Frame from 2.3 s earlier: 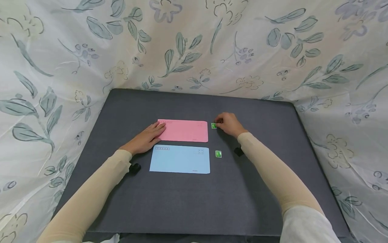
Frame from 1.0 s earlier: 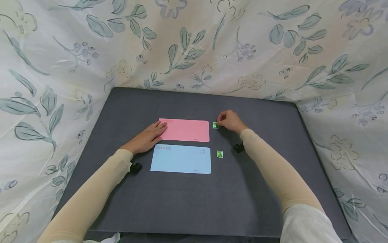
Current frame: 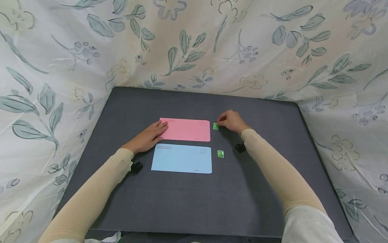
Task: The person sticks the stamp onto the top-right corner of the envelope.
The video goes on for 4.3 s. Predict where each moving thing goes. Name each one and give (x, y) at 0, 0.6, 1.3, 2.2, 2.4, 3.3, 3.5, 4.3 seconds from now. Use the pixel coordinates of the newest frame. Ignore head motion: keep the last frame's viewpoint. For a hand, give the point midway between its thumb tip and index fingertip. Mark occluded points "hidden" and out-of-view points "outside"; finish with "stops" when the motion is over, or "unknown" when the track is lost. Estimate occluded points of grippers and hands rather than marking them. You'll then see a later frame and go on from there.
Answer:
green postage stamp: (216, 126) (215, 126) (209, 126) (200, 124) stops
right hand: (219, 123) (219, 123) (212, 122) (203, 120) stops

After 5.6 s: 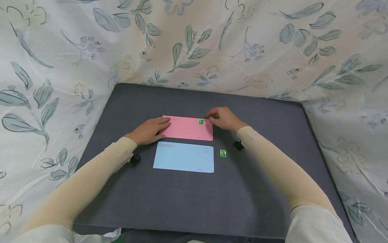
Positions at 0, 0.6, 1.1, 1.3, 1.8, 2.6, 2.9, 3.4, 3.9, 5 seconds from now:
left hand: (169, 130) (196, 134) (199, 135) unknown
right hand: (209, 118) (209, 127) stops

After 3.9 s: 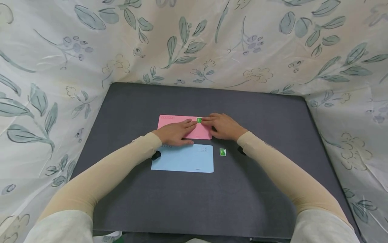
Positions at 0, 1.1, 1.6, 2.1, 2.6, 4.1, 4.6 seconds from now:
left hand: (196, 134) (196, 131) (190, 132) (182, 130) (171, 134) (164, 158) (164, 168)
right hand: (206, 127) (207, 125) (207, 125) (212, 125) (219, 133) (225, 143) (227, 142)

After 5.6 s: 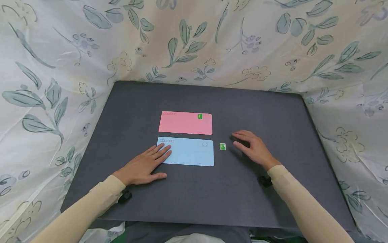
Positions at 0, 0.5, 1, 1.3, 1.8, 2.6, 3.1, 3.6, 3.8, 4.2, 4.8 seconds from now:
green postage stamp: (222, 146) (222, 146) (222, 146) (222, 146) (223, 146) (223, 146) (223, 147) (222, 147) (222, 146) (220, 145) (215, 143)
right hand: (235, 139) (232, 139) (228, 143) (226, 145) (225, 146) (227, 146) (226, 145) (226, 146) (226, 144) (226, 144) (219, 140)

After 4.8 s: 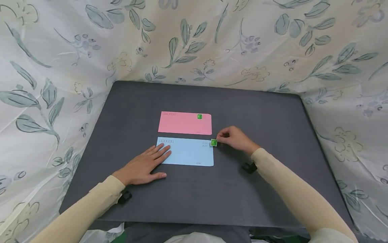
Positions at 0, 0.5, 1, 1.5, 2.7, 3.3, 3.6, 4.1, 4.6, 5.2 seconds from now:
green postage stamp: (214, 143) (207, 143) (202, 143) (201, 143) (200, 143) (200, 143) (200, 144) (200, 144) (199, 142) (199, 141)
right hand: (219, 140) (212, 140) (207, 140) stops

